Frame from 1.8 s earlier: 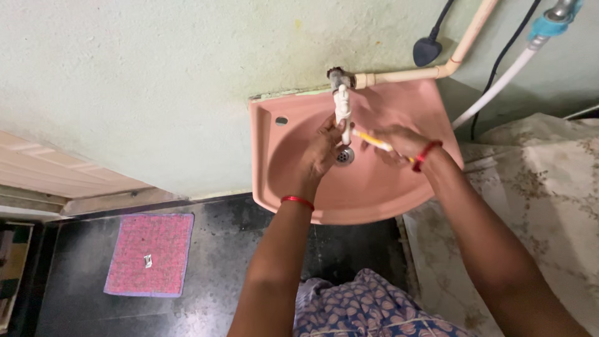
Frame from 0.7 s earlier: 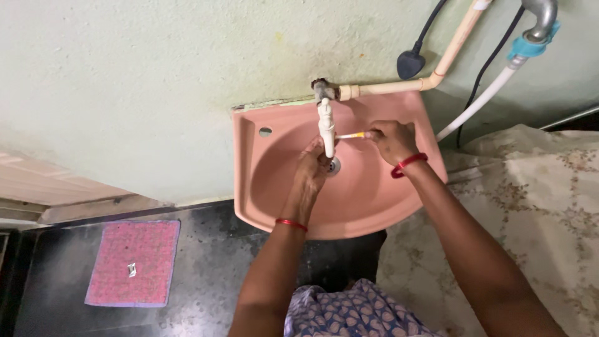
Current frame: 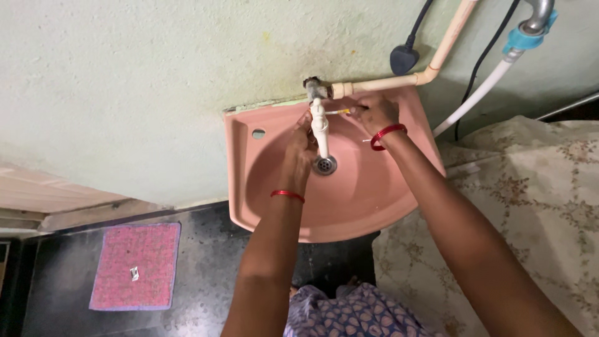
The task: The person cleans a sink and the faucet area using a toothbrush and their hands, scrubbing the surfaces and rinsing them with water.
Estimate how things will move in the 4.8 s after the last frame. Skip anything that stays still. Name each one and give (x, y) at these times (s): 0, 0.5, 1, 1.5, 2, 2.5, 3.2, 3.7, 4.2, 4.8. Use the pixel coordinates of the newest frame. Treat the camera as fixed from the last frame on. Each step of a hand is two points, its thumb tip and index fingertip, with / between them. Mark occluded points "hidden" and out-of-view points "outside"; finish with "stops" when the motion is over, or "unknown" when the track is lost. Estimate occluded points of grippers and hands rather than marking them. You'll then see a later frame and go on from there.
yellow and white toothbrush: (348, 110) (349, 115) (356, 146) (364, 165) (356, 173) (354, 165) (336, 134) (353, 154) (386, 111) (379, 152)
left hand: (307, 115)/(314, 110) (309, 122)/(315, 119) (314, 141)/(321, 141) (326, 158)/(330, 154) (319, 160)/(325, 154) (318, 153)/(325, 147) (306, 127)/(307, 117) (310, 126)/(312, 117) (339, 82)/(341, 106) (325, 81)/(332, 107)
right hand: (350, 110)/(351, 112) (352, 115)/(357, 121) (358, 146)/(360, 144) (372, 168)/(371, 169) (363, 173)/(360, 176) (361, 169)/(361, 171) (346, 142)/(350, 141) (368, 153)/(366, 153) (400, 112)/(394, 108) (387, 158)/(387, 152)

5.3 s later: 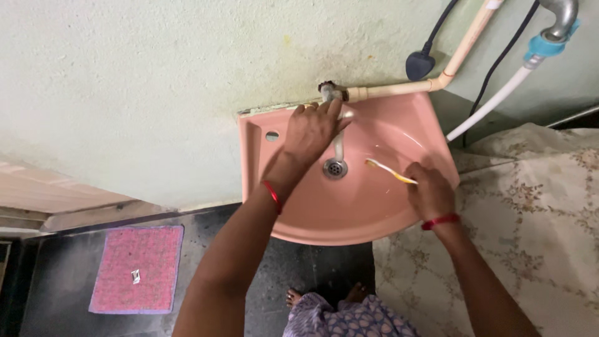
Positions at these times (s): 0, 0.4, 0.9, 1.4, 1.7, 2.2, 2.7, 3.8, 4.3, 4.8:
yellow and white toothbrush: (397, 175) (358, 173) (327, 171) (353, 164) (411, 168) (326, 200) (372, 177) (321, 184) stops
left hand: (351, 117)/(337, 100) (312, 139)/(325, 146) (311, 163)/(313, 160) (318, 165)/(326, 163) (358, 163)/(365, 161) (306, 164)/(307, 167) (342, 141)/(347, 138) (307, 155)/(313, 140) (308, 143)/(329, 130) (291, 156)/(295, 125)
right hand: (409, 180)/(407, 173) (363, 177)/(361, 174) (347, 151)/(341, 156) (340, 185)/(342, 198) (371, 153)/(361, 161) (336, 145)/(337, 146) (337, 101)/(335, 111) (387, 104)/(386, 113) (345, 96)/(338, 100) (344, 140)/(333, 137)

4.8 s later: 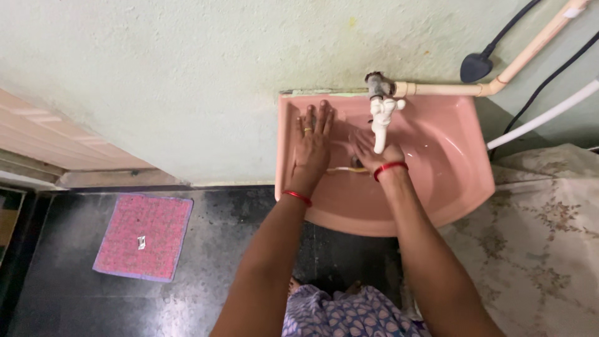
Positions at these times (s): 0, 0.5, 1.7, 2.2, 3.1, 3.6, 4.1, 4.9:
left hand: (323, 140)/(333, 109) (327, 146)/(332, 111) (319, 142)/(315, 136) (290, 145)/(298, 121) (304, 121)/(315, 114) (301, 170)/(287, 144) (321, 201)/(314, 201) (346, 249)/(353, 237)
right hand: (377, 131)/(366, 127) (384, 151)/(369, 147) (314, 109)/(304, 114) (386, 135)/(383, 133) (389, 134)/(386, 135) (283, 186)/(282, 185) (382, 232)/(375, 208) (376, 133)/(375, 135)

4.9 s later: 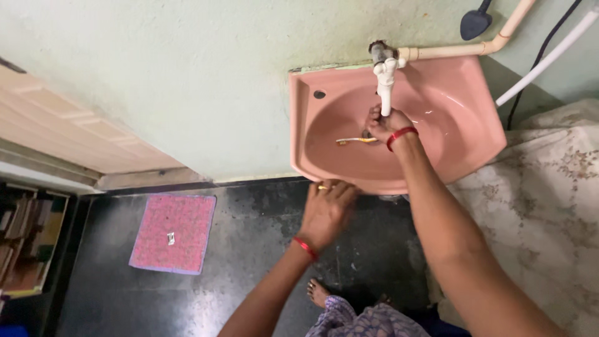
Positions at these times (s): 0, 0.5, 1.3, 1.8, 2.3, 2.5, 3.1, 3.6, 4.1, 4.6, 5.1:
left hand: (350, 201)/(356, 191) (400, 186)/(430, 169) (497, 103)/(496, 78) (390, 97)/(404, 71) (341, 108)/(333, 86) (358, 78)/(369, 80) (375, 55)/(384, 67) (369, 53)/(384, 76) (369, 52)/(381, 73) (369, 52)/(384, 71) (365, 88)/(388, 95)
right hand: (380, 103)/(379, 105) (451, 103)/(458, 113) (513, 70)/(497, 70) (420, 110)/(409, 110) (377, 105)/(379, 111) (424, 32)/(424, 44) (373, 108)/(369, 115) (406, 40)/(406, 33) (453, 64)/(446, 33) (422, 119)/(429, 80) (409, 164)/(410, 171)

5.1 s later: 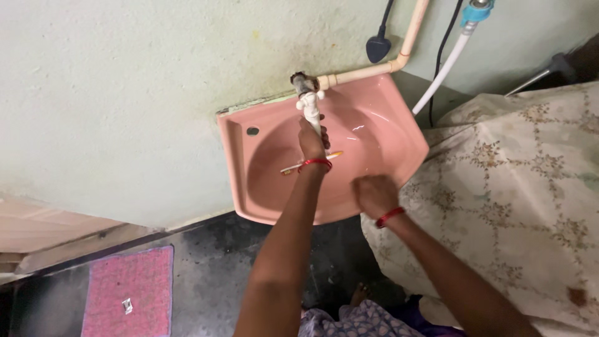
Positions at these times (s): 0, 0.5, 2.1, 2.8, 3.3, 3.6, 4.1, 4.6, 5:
left hand: (302, 117)/(325, 119) (282, 166)/(288, 160) (321, 143)/(332, 136) (306, 138)/(319, 137) (373, 114)/(393, 112) (414, 156)/(419, 140) (325, 214)/(345, 207) (273, 178)/(265, 147) (287, 145)/(277, 115)
right hand: (357, 182)/(360, 188) (319, 139)/(320, 137) (348, 112)/(342, 111) (334, 138)/(324, 137) (424, 117)/(425, 119) (404, 119)/(402, 129) (323, 161)/(319, 167) (330, 129)/(315, 127) (328, 127)/(315, 121)

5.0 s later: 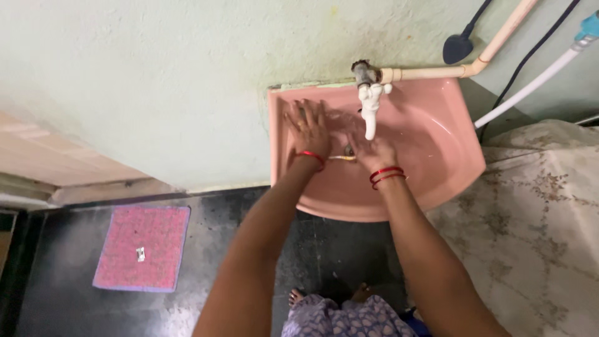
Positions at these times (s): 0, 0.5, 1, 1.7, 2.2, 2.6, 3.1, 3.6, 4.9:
yellow and white toothbrush: (348, 158) (348, 158) (348, 158) (340, 170) (375, 217) (411, 207) (424, 186) (388, 206) (323, 200)
left hand: (324, 135)/(320, 102) (345, 135)/(357, 110) (343, 138)/(355, 112) (302, 151)/(313, 123) (295, 169)/(294, 146) (376, 224)/(361, 200) (364, 222)/(358, 204) (363, 224)/(357, 205) (281, 159)/(281, 133)
right hand: (370, 124)/(358, 115) (371, 133)/(365, 129) (413, 126)/(414, 99) (350, 166)/(351, 163) (394, 211)/(374, 193) (422, 200)/(414, 197) (434, 177)/(434, 179) (398, 198)/(393, 198) (324, 192)/(327, 189)

